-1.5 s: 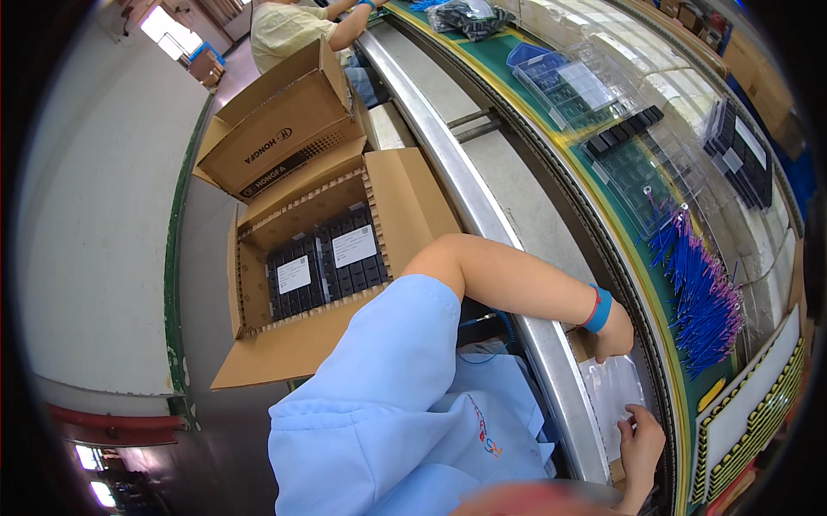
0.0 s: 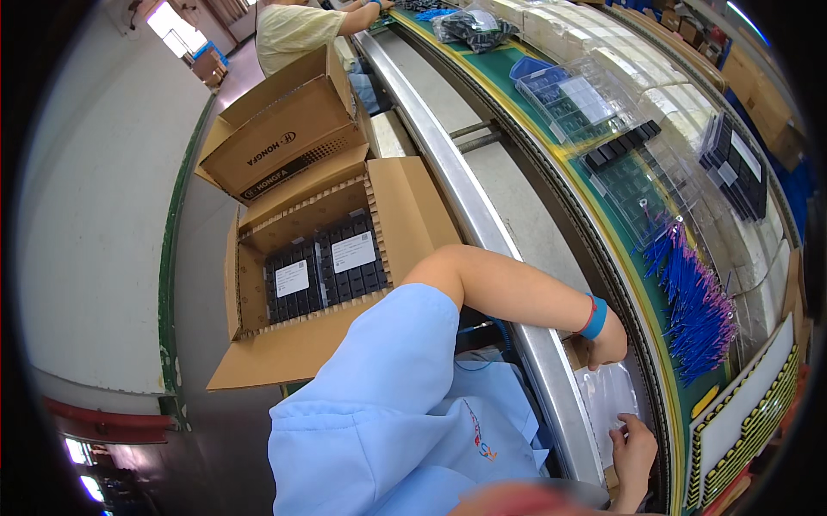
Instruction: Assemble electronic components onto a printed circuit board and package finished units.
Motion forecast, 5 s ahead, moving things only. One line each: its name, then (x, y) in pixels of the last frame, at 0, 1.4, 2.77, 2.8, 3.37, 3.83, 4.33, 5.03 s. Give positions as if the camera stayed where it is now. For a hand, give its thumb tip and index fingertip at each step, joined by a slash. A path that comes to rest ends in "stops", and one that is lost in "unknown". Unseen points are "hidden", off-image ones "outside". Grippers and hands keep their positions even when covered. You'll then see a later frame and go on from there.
left hand: (587, 370)/(593, 356) (583, 368)/(593, 361) (611, 380)/(617, 377) unknown

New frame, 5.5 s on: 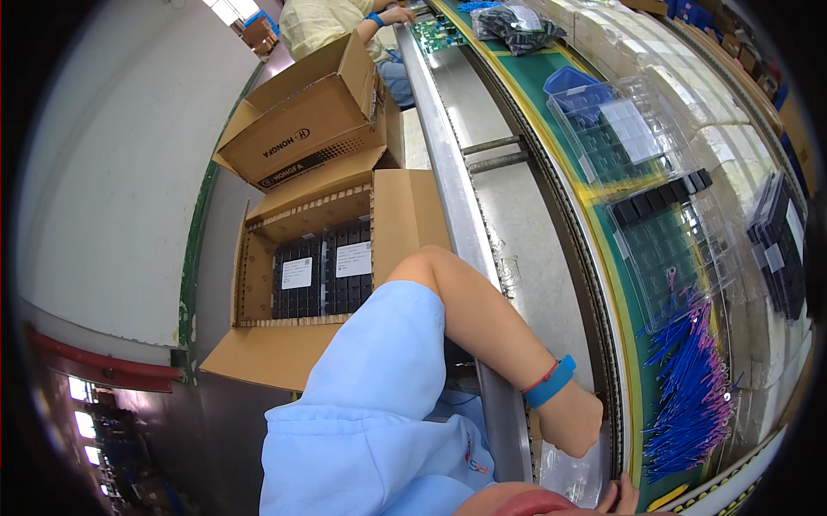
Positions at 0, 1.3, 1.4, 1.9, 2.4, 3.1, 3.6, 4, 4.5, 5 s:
green circuit board panel: (437, 35) (437, 35) (437, 35) (437, 35) (437, 35) (437, 35) (473, 82) (451, 76) (466, 87) (515, 173)
left hand: (559, 443)/(563, 436) (556, 446)/(559, 439) (555, 447)/(560, 439) (556, 444)/(560, 437) (582, 458)/(591, 445) (419, 55)/(414, 49) (444, 58)/(425, 48) (428, 51)/(412, 40) (445, 58)/(422, 46) (468, 109)/(467, 104)
right hand: (610, 485)/(622, 472) (614, 493)/(625, 481) (614, 493)/(625, 482) (619, 496)/(627, 484) (624, 490)/(632, 478) (641, 495)/(645, 487) (637, 503)/(639, 498) (633, 496)/(634, 490) (635, 494)/(636, 488) (641, 485)/(643, 476)

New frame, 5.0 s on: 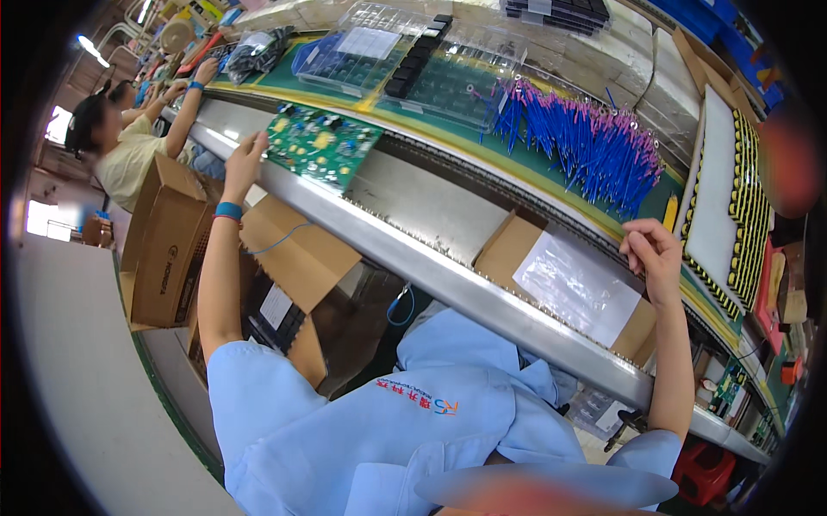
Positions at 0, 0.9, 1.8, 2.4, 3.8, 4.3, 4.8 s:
green circuit board panel: (320, 144) (575, 279) stops
black relay: hidden (389, 87) (395, 91) (388, 86) (558, 282) (548, 296) (549, 289)
black relay: hidden (402, 62) (413, 66) (410, 64) hidden (649, 317) (607, 324)
black relay: hidden (407, 52) (416, 54) (415, 52) hidden (669, 330) (620, 343)
left hand: (260, 135)/(260, 134) (506, 240)/(527, 208) (401, 106)/(413, 75) (398, 99)/(419, 63) (536, 294)/(570, 272) (528, 304)/(557, 280) (530, 294)/(566, 271)
right hand: (632, 233)/(625, 227) (625, 128)/(611, 126) (439, 71)/(424, 52) (440, 71)/(424, 52) (621, 104)/(613, 91) (634, 334)/(642, 292) (601, 337)/(608, 295)

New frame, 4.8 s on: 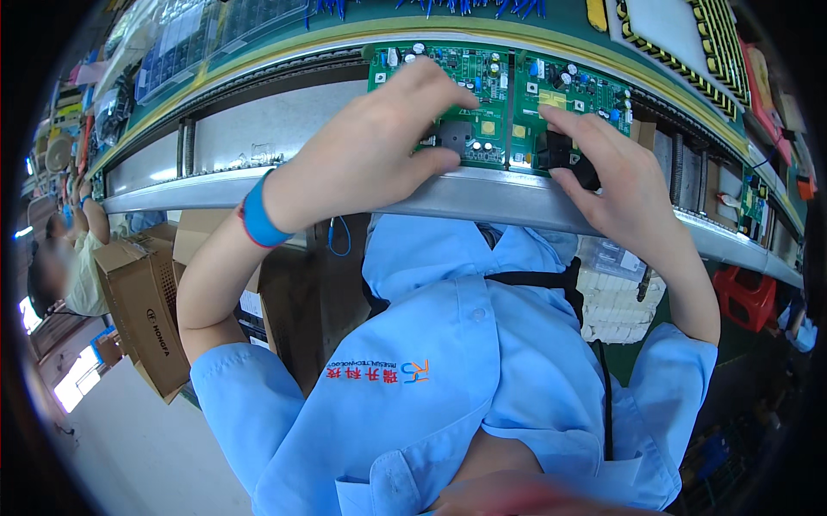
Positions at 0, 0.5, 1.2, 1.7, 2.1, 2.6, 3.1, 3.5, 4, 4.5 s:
black relay: hidden (375, 101) (398, 137) (389, 136) (392, 136) (377, 136) stops
black relay: (557, 150) (550, 152) (533, 149) stops
black relay: (588, 172) (579, 173) (623, 155) (622, 161) (600, 160) (578, 156) stops
small yellow and black transformer: hidden hidden hidden hidden hidden hidden hidden hidden outside (700, 4)
left hand: (437, 153)/(468, 105) (401, 118)/(422, 70) (381, 159)/(405, 115) (373, 163)/(393, 115) (374, 163)/(400, 115) outside outside outside outside outside
right hand: (565, 171)/(545, 112) (565, 179)/(540, 118) (613, 185)/(607, 122) (622, 182)/(617, 129) (602, 189)/(594, 136) (581, 187)/(577, 134) unknown

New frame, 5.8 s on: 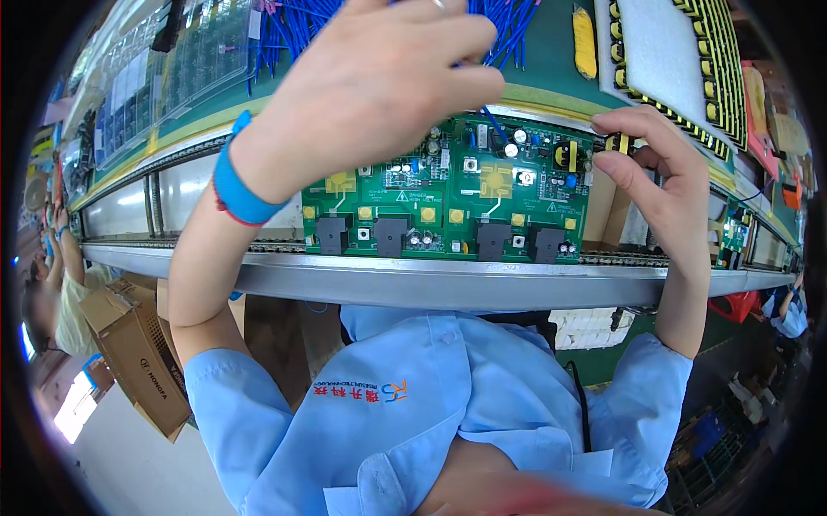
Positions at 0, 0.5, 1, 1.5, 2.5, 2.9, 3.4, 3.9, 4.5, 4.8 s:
small yellow and black transformer: (618, 144) (625, 146) (626, 138) (635, 131) (588, 155) (512, 168) (457, 138) (466, 131) stops
blue wire with ring terminal: (494, 124) (481, 136) (473, 160) (477, 72) stops
blue wire with ring terminal: hidden hidden hidden (338, 83) hidden hidden hidden (268, 144) (265, 138) (254, 121)
left hand: (453, 94)/(451, 97) (465, 107)/(457, 109) (461, 98)/(465, 90) (345, 80)/(337, 35) (286, 137)/(274, 138) (284, 134)/(272, 137) (300, 141)/(291, 122) (245, 145)/(235, 105) (237, 133)/(236, 96) (226, 114)/(211, 92)
right hand: (601, 159)/(600, 122) (613, 162)/(614, 128) (622, 152)/(616, 111) (651, 117)/(621, 104) (575, 169)/(554, 120) (491, 197)/(457, 153) (438, 159)/(389, 112) (437, 154)/(379, 112) (435, 152)/(376, 109) (382, 209)/(313, 182)

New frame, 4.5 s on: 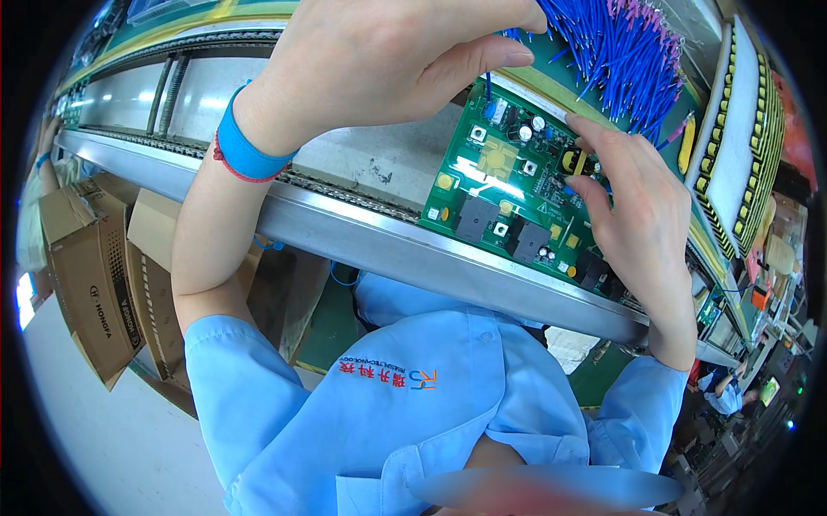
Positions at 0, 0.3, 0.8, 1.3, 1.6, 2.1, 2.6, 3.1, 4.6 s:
green circuit board panel: (553, 200) (553, 200) (622, 231) (714, 352) (710, 440) hidden hidden hidden hidden
green circuit board panel: hidden (111, 100) (111, 100) (111, 100) (111, 100) (111, 100) (111, 100) (111, 100) (250, 99)
blue wire with ring terminal: (488, 80) (483, 52) (516, 63) hidden hidden hidden hidden hidden hidden
left hand: (563, 76)/(544, 28) (506, 28)/outside outside unknown
right hand: (589, 181)/(579, 124) (551, 215)/(526, 162) (474, 236)/(465, 186) (626, 283)/(627, 247) (647, 273)/(649, 248) (661, 275)/(665, 253) (678, 270)/(683, 250) (695, 299)/(699, 282) (744, 146)/(756, 130)

